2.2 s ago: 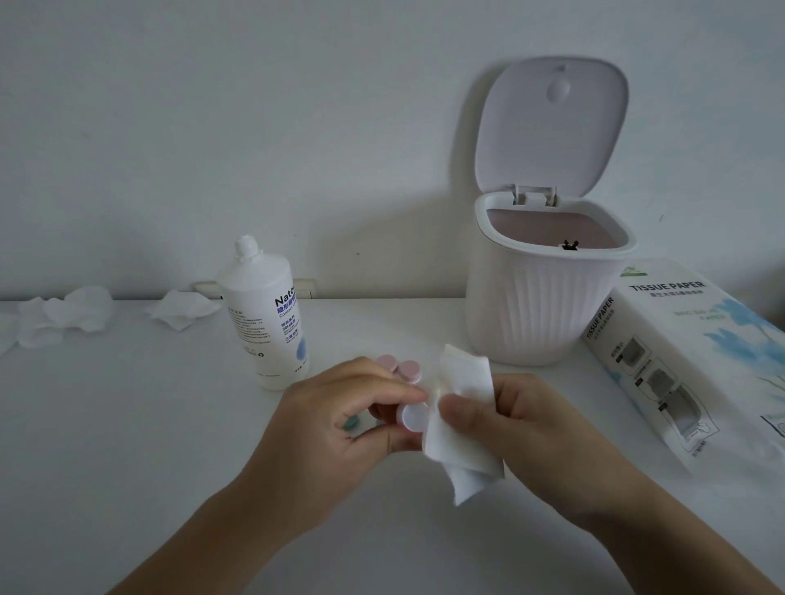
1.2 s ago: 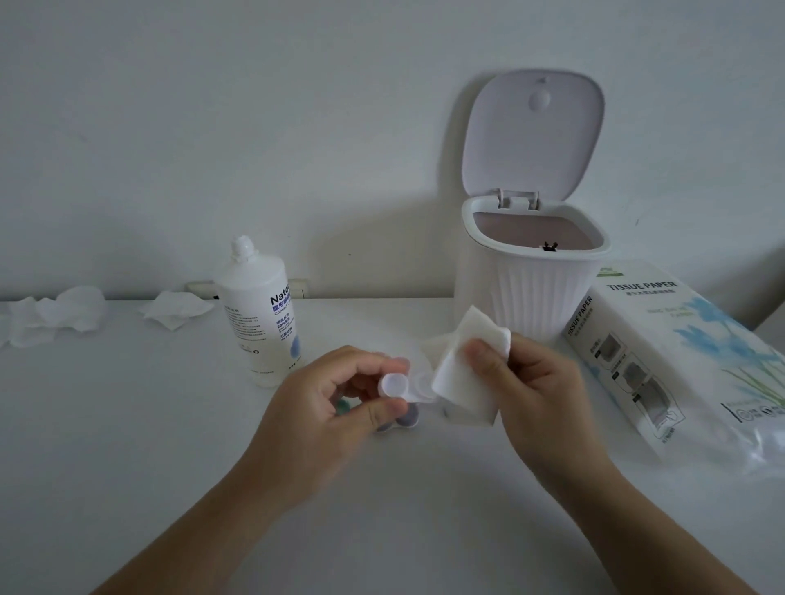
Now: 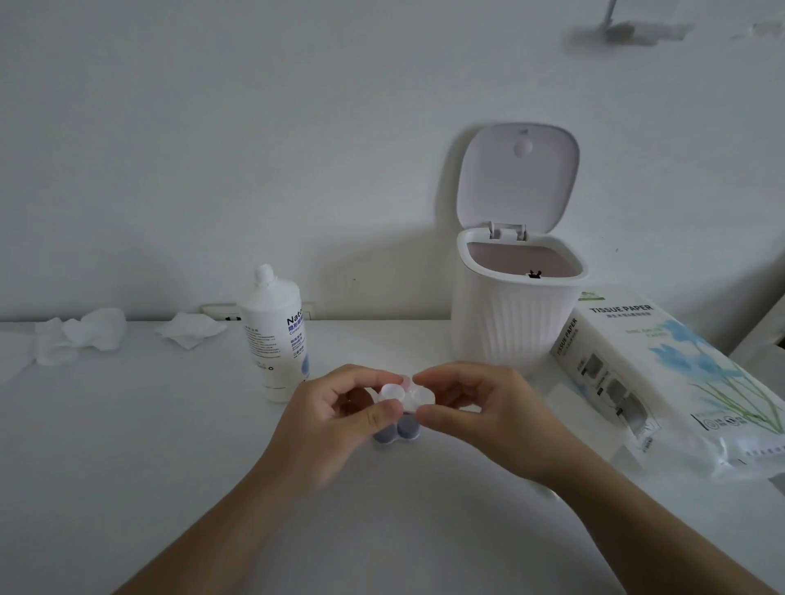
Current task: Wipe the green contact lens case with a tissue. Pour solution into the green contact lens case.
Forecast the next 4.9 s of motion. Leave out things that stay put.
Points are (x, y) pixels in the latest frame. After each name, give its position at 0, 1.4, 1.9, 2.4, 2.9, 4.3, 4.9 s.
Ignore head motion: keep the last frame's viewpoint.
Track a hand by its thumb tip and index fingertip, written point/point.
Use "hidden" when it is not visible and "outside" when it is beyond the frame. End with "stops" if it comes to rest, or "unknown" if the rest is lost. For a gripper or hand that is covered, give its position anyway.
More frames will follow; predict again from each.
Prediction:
white base of the green lens case: (407, 396) (430, 393) (433, 397) (426, 408) (421, 415) stops
white lens solution bottle: (277, 336) (305, 342) (335, 378) (333, 384) stops
left hand: (399, 402)/(403, 377) (322, 383)/(297, 318) (338, 419)/(324, 345) (320, 411)/(322, 350) (320, 398)/(323, 347) stops
right hand: (418, 411)/(411, 384) (438, 406)/(435, 392) (452, 410)/(437, 389) (436, 418)/(429, 401) (429, 424)/(423, 405) stops

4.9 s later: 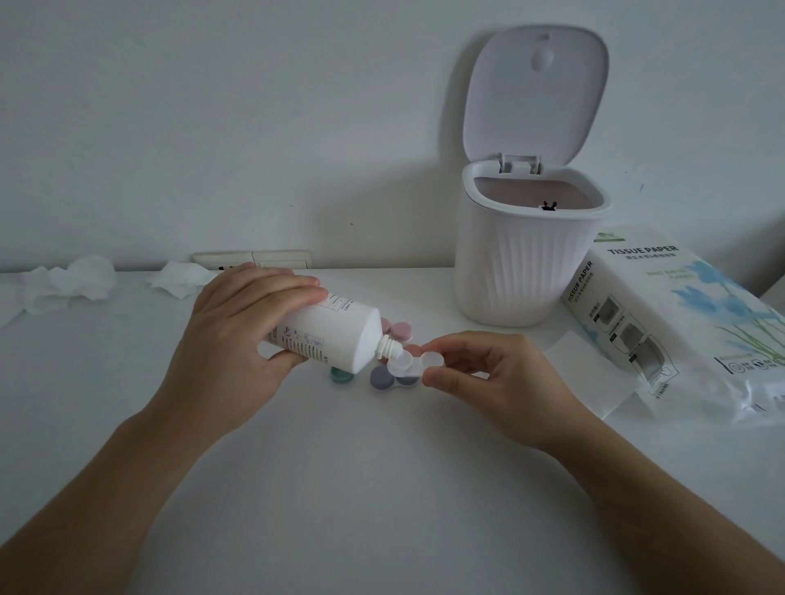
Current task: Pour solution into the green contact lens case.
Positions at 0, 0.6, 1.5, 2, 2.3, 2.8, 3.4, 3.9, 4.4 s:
white base of the green lens case: (416, 364) (421, 357) (443, 430) (436, 431) (423, 423) (426, 406) (427, 374) (426, 382) (421, 384)
white lens solution bottle: (324, 331) (305, 315) (296, 310) (296, 313) (299, 312) (309, 323) (329, 347) stops
left hand: (311, 346)/(315, 291) (306, 359)/(295, 282) (311, 355)/(290, 285) (313, 361)/(291, 287) (309, 360)/(293, 293) (310, 367)/(298, 292) (317, 374)/(316, 310) (316, 369)/(321, 312) (313, 361)/(322, 308)
right hand: (426, 373)/(416, 355) (431, 366)/(425, 348) (454, 432)/(441, 406) (437, 454)/(465, 445) (415, 462)/(444, 427) (428, 419)/(434, 408) (433, 387)/(435, 380) (432, 395)/(433, 383) (426, 395)/(429, 385)

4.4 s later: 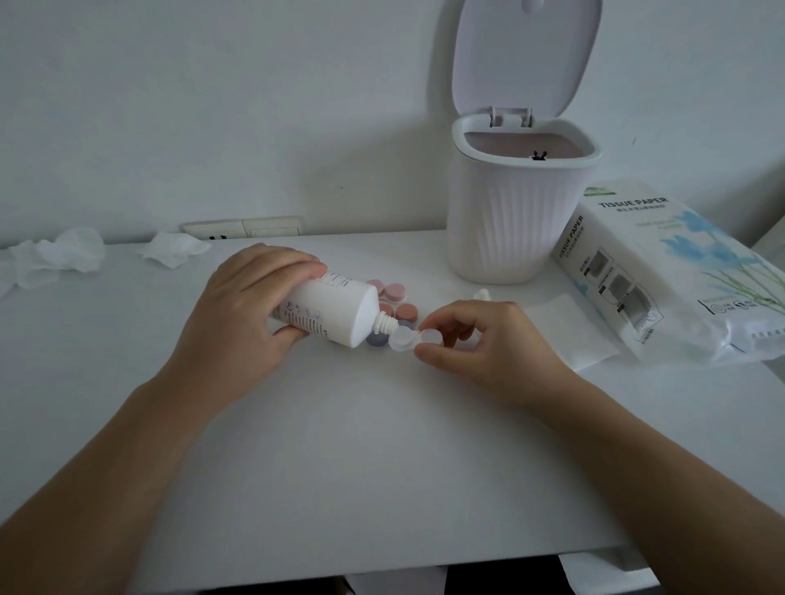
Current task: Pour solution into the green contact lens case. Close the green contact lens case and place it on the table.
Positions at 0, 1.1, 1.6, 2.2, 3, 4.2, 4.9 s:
white base of the green lens case: (416, 339) (416, 339) (418, 335) (420, 335) (421, 334) (401, 358) (396, 356)
white lens solution bottle: (326, 307) (329, 307) (319, 290) (265, 257) (253, 247) stops
left hand: (309, 322)/(315, 269) (310, 320)/(316, 269) (315, 330)/(307, 257) (290, 287)/(260, 237) (345, 296)/(312, 236) (392, 374)/(392, 349) (389, 372)/(388, 344)
right hand: (421, 349)/(423, 339) (420, 348)/(422, 342) (422, 345)/(426, 335) (424, 345)/(425, 333) (425, 345)/(424, 333) (455, 306)/(455, 287) (433, 328)/(444, 321)

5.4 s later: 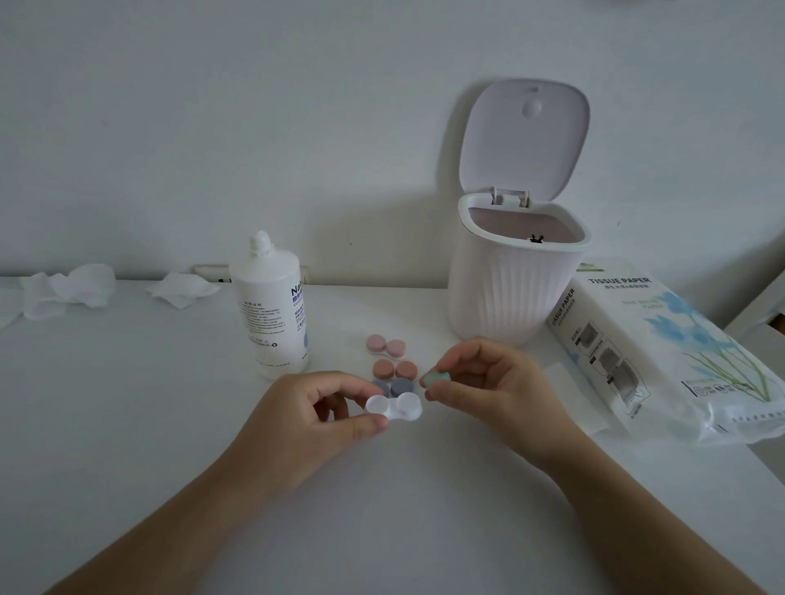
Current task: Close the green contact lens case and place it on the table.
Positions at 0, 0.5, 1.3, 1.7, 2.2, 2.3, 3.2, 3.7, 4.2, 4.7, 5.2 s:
white base of the green lens case: (394, 406) (393, 402) (395, 397) (395, 396) (393, 393) (392, 392) (391, 388) (396, 393) (419, 389) stops
green lens case cap: (435, 379) (412, 400) (412, 395) (412, 394) (411, 390) (409, 387) (409, 382) (413, 388) (434, 383) stops
left hand: (383, 421)/(383, 393) (387, 420)/(390, 394) (387, 412)/(387, 390) (388, 410)/(387, 389) (393, 412)/(387, 387) (393, 410)/(385, 387) (394, 406)/(386, 381) (394, 418)/(389, 392) (358, 403)/(358, 359) (334, 383)/(352, 367) (361, 390)/(366, 361)
right hand: (432, 390)/(440, 372) (414, 414)/(396, 376) (404, 412)/(416, 387) (398, 414)/(412, 388) (394, 418)/(397, 378) (403, 408)/(392, 371) (408, 392)/(399, 372) (406, 405)/(396, 366) (431, 395)/(417, 367) (426, 402)/(419, 374) (418, 401)/(413, 372)

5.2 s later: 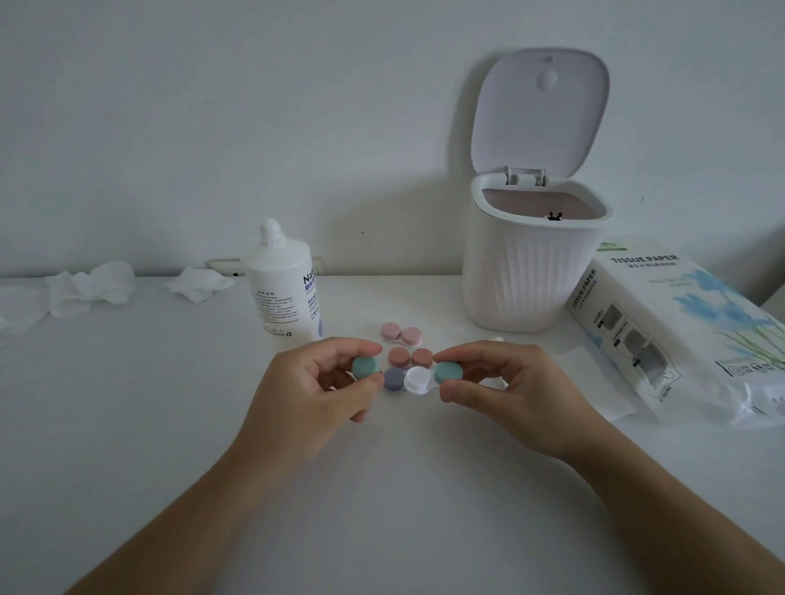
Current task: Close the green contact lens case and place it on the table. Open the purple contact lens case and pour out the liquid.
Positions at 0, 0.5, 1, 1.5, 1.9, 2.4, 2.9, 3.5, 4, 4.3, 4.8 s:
white base of the green lens case: (432, 378) (424, 387) (418, 391) (415, 389) (414, 391) (413, 394) (414, 394) (413, 406) (383, 394) (243, 386) (171, 377)
green lens case cap: (448, 372) (437, 381) (431, 386) (431, 384) (429, 388) (428, 389) (430, 388) (427, 402) (398, 390) (259, 383) (182, 367)
green lens case cap: (364, 366) (392, 377) (401, 389) (398, 385) (398, 390) (397, 394) (400, 395) (398, 405) (368, 393) (224, 386) (156, 383)
left hand: (376, 376)/(380, 348) (405, 393)/(404, 366) (408, 404)/(420, 370) (412, 406)/(397, 374) (408, 407)/(394, 372) (398, 410)/(413, 372) (408, 424)/(413, 358) (407, 424)/(396, 409) (379, 412)/(374, 390) (234, 401)/(233, 382) (176, 389)/(154, 386)
right hand: (434, 386)/(428, 357) (429, 397)/(421, 364) (424, 401)/(413, 369) (421, 400)/(414, 370) (420, 403)/(411, 373) (420, 406)/(411, 376) (421, 404)/(411, 375) (421, 420)/(411, 395) (427, 399)/(414, 358) (422, 385)/(419, 366) (410, 380)/(393, 356)

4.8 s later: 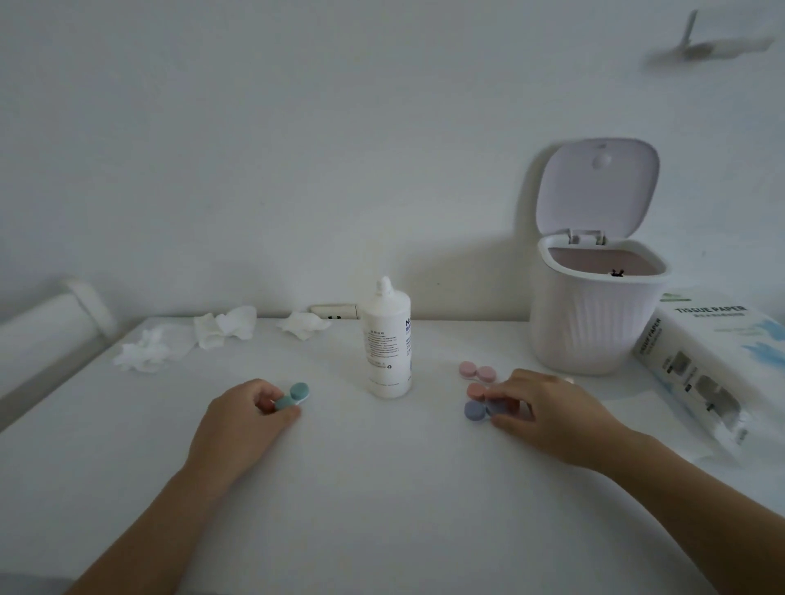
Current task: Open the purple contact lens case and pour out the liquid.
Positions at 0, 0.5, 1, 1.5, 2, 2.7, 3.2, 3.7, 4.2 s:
purple contact lens case: (486, 410) (487, 437) (491, 440) stops
purple lens case cap: (497, 407) (500, 437) (504, 437) (502, 439) (505, 439) (505, 440) (505, 442) (536, 403) hidden
left hand: (296, 409)/(281, 405) (472, 454)/(465, 414) (487, 450)/(484, 434) (483, 449)/(487, 437) (490, 457)/(489, 437) stops
right hand: (490, 412)/(473, 390) (493, 446)/(499, 435) (490, 447)/(498, 431) (488, 446)/(508, 448) (495, 441)/(510, 440) (496, 444)/(504, 443) (501, 449)/(500, 447) (533, 409)/(542, 405) (518, 417)/(517, 402)

